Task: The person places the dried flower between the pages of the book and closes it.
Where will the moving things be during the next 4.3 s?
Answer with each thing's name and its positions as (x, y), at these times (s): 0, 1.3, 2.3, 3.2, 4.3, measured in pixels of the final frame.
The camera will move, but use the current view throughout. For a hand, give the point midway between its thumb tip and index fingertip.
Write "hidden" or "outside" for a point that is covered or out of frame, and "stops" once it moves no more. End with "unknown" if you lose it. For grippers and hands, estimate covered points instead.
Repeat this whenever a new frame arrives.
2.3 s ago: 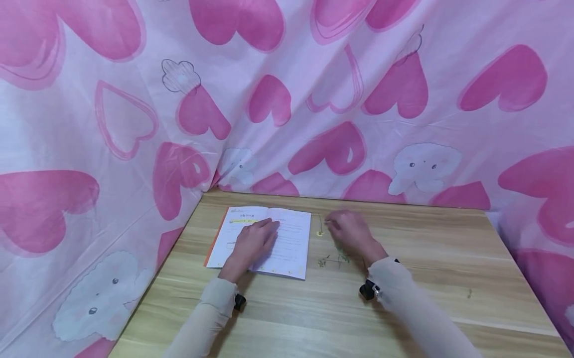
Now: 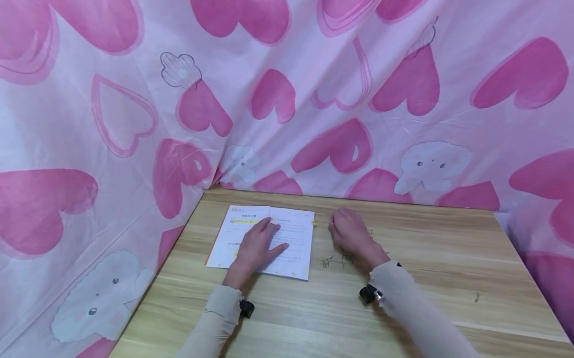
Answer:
single yellow dried flower: (318, 225) (286, 228) (288, 226) (288, 226) hidden
left hand: (283, 237) (284, 239) (306, 264) (311, 257) (275, 232)
right hand: (333, 226) (300, 230) unknown

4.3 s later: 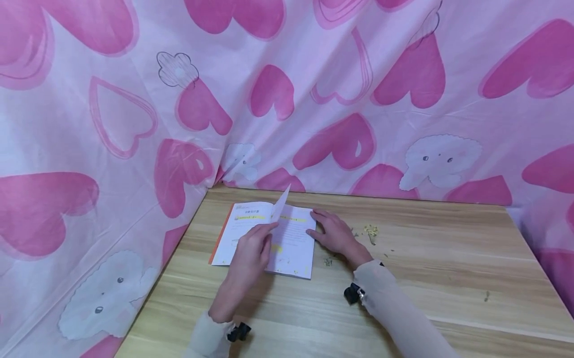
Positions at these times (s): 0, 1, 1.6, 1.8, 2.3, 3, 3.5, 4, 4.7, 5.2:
left hand: (275, 231) (222, 235) (236, 233) (267, 234) (282, 241) stops
right hand: (310, 222) (313, 223) (312, 223) (312, 223) (316, 220) (366, 231) (377, 242) (383, 243) stops

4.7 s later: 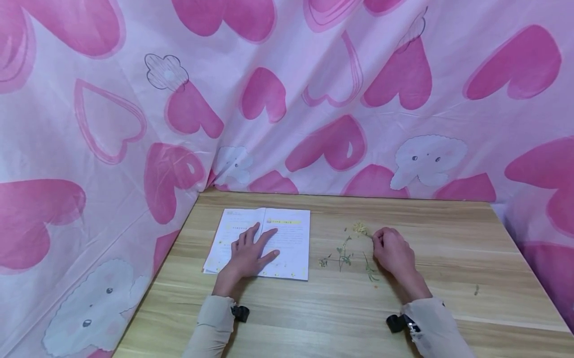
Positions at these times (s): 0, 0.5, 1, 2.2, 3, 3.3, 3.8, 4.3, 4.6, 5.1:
dried sprig with yellow blossom cluster: (361, 230) (359, 229) (354, 225) (284, 227) (285, 228) (285, 228) (285, 228) (285, 228) (285, 228) hidden
left hand: (277, 242) (277, 242) (272, 239) (269, 238) (270, 239) (278, 245) (302, 263) (301, 257) (297, 250) (280, 238)
right hand: (378, 241) (376, 241) (369, 237) (297, 235) (308, 222) (308, 222) (308, 222) (311, 221) (310, 220) (305, 223)

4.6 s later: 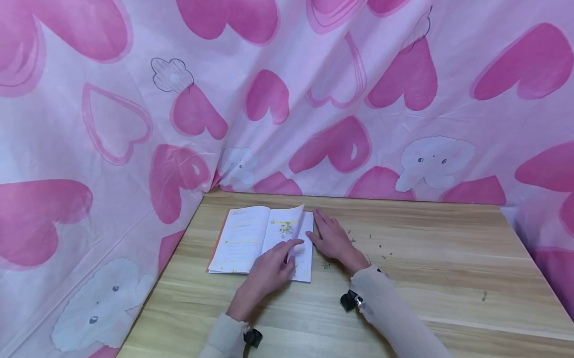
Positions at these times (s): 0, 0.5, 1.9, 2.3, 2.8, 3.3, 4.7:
left hand: (299, 252) (282, 240) (229, 244) (242, 246) (265, 244) (274, 243) (273, 243)

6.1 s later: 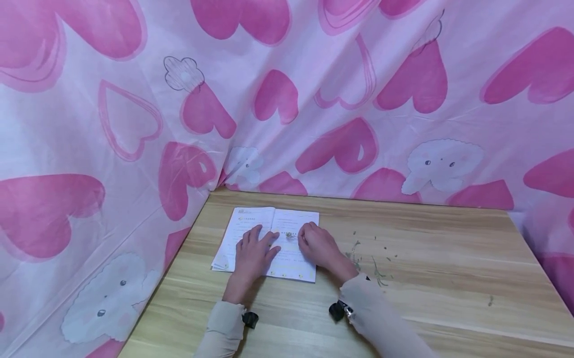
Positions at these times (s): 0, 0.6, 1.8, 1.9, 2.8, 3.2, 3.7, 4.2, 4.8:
left hand: (278, 243) (278, 243) (312, 263) (313, 261) (284, 241) (249, 234) (248, 247) (253, 246) (278, 248)
right hand: (301, 239) (312, 225) stops

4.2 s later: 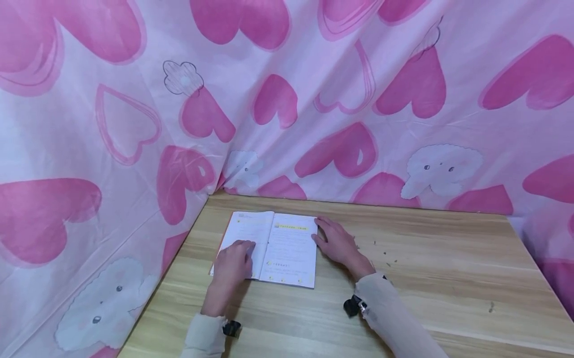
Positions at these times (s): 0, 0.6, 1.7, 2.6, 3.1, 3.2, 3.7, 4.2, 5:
green leafy dried sprig: hidden hidden (345, 256) (342, 258) (345, 259) (345, 259) (341, 261) (335, 251) (296, 237)
left hand: (251, 250) (277, 252) (287, 258) stops

